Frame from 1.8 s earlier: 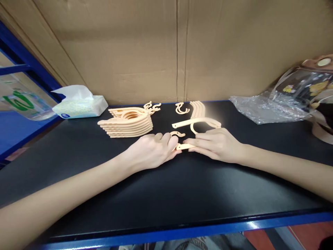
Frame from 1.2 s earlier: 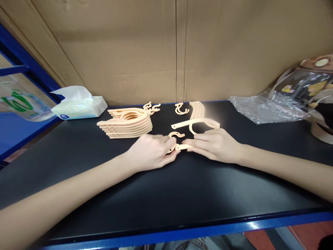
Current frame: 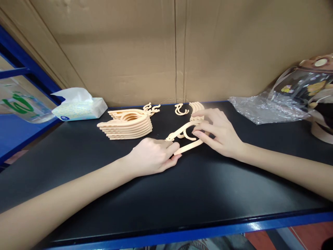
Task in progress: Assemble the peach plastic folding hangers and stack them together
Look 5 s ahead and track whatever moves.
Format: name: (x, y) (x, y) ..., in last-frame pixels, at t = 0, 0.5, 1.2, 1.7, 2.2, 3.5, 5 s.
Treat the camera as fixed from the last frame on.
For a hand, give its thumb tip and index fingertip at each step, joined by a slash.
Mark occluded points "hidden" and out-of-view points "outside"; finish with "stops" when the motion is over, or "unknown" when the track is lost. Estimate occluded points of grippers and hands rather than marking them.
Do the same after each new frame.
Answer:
peach folding hanger: (188, 135) (194, 138) (192, 133) (194, 134) (196, 134) (186, 136) (188, 145)
left hand: (179, 154)/(169, 155) (173, 164)/(170, 165) (166, 143)/(177, 143) (177, 153)/(176, 151) (179, 156)/(180, 156) (175, 148)/(179, 143) (172, 149)/(178, 146)
right hand: (197, 131)/(195, 135) (192, 132)/(188, 132) (195, 126)/(190, 127) (197, 126)/(191, 127) (196, 127)/(190, 127) (195, 134)/(186, 133) (194, 149)/(182, 141)

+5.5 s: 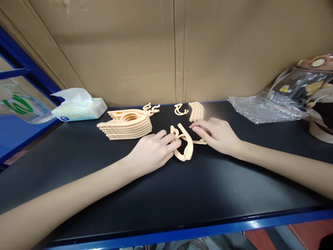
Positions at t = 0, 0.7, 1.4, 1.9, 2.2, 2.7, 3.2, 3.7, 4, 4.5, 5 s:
peach folding hanger: (184, 144) (185, 140) (182, 141) (176, 142) (175, 141) (173, 141) (176, 142) (179, 140) (181, 139) (184, 141) (184, 142)
small peach hanger end clip: (199, 142) (198, 141) (198, 149) (204, 149) (208, 149) (208, 143) (209, 138) (209, 135) (203, 136) (204, 140) (204, 143)
left hand: (173, 147)/(175, 146) (173, 146)/(180, 139) (175, 146)/(179, 136) (176, 145)/(175, 134) (171, 143)/(175, 133) (163, 142)/(173, 133) (183, 154)/(182, 150) (181, 147)/(179, 148) (182, 147)/(180, 147) (183, 149)/(182, 151) (183, 151)/(181, 153)
right hand: (195, 128)/(191, 130) (200, 130)/(201, 133) (189, 143)/(189, 135) (191, 158)/(190, 149) (199, 127)/(208, 131) (212, 136)/(217, 139) (206, 141)/(207, 137) (205, 138)/(207, 139) (206, 136)/(203, 145) (197, 145)/(200, 147) (199, 147)/(204, 149)

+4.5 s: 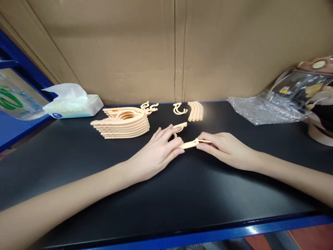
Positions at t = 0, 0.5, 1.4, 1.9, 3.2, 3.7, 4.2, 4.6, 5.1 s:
small peach hanger end clip: (204, 141) (203, 144) (204, 147) stops
right hand: (197, 146)/(199, 149) (198, 148)/(204, 150) (199, 148)/(207, 148) (197, 150)/(206, 150) (195, 149)/(208, 153) (197, 150)/(207, 153) (197, 150)/(208, 152) (198, 151)/(208, 154) (199, 152)/(207, 150)

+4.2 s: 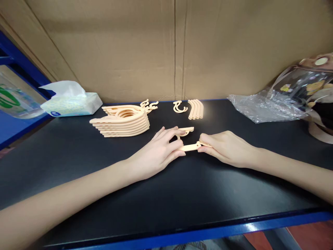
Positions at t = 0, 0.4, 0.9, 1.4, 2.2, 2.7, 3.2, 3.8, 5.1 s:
peach folding hanger: (185, 143) (186, 143) (186, 144) (186, 145) (186, 145) (186, 145) (186, 145) (187, 145) (179, 150)
small peach hanger end clip: (204, 144) (205, 145) (204, 145) (203, 147) (203, 148) (206, 149) (207, 149) (207, 149) (198, 138)
left hand: (183, 153)/(181, 156) (183, 153)/(182, 156) (183, 153)/(182, 156) (184, 153)/(181, 157) (184, 154)/(180, 158) (183, 154)/(181, 157) (183, 154)/(181, 158) (183, 155)/(180, 158) (174, 139)/(179, 131)
right hand: (198, 148)/(208, 150) (199, 148)/(209, 152) (200, 149)/(208, 148) (200, 150)/(207, 149) (198, 150)/(207, 150) (197, 152)/(206, 153) (197, 152)/(208, 153) (197, 151)/(209, 154) (206, 152)/(200, 155)

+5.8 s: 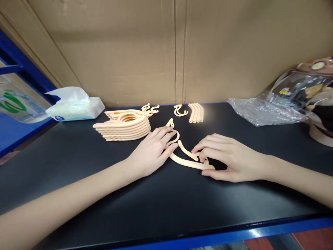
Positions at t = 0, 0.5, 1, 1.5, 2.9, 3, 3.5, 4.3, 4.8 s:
peach folding hanger: (181, 154) (182, 151) (184, 148) (187, 145) (186, 152) (186, 152) (187, 152) (189, 148) (186, 139)
left hand: (177, 145)/(178, 134) (179, 145)/(180, 133) (169, 140)/(178, 132) (172, 143)/(176, 131) (187, 170)/(180, 144) (187, 170)/(178, 148) (185, 168)/(178, 149) (188, 168)/(185, 135) (179, 152)/(183, 123)
right hand: (204, 173)/(206, 167) (211, 158)/(195, 156) (213, 145)/(193, 145) (213, 142)/(197, 138) (207, 158)/(192, 151) (207, 160)/(192, 152) (203, 165)/(192, 151) (204, 142)/(199, 129) (211, 124)/(204, 135)

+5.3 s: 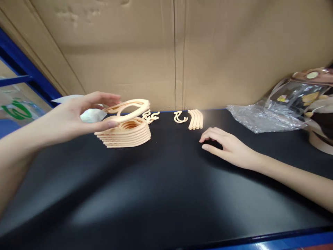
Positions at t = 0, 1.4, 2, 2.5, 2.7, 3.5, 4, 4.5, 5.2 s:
peach folding hanger: (126, 111) (126, 123) stops
pair of curved peach hanger arms: (200, 118) (200, 118) (200, 118) (200, 118) (200, 118) (204, 118) (211, 122) (214, 141) (190, 164)
left hand: (124, 119)/(120, 102) (123, 130)/(123, 114) (121, 130)/(121, 113) (141, 119)/(141, 92) (181, 152)/(182, 126) (185, 158)/(184, 142) (184, 159)/(184, 144) (184, 160)/(184, 144) (182, 169)/(189, 164)

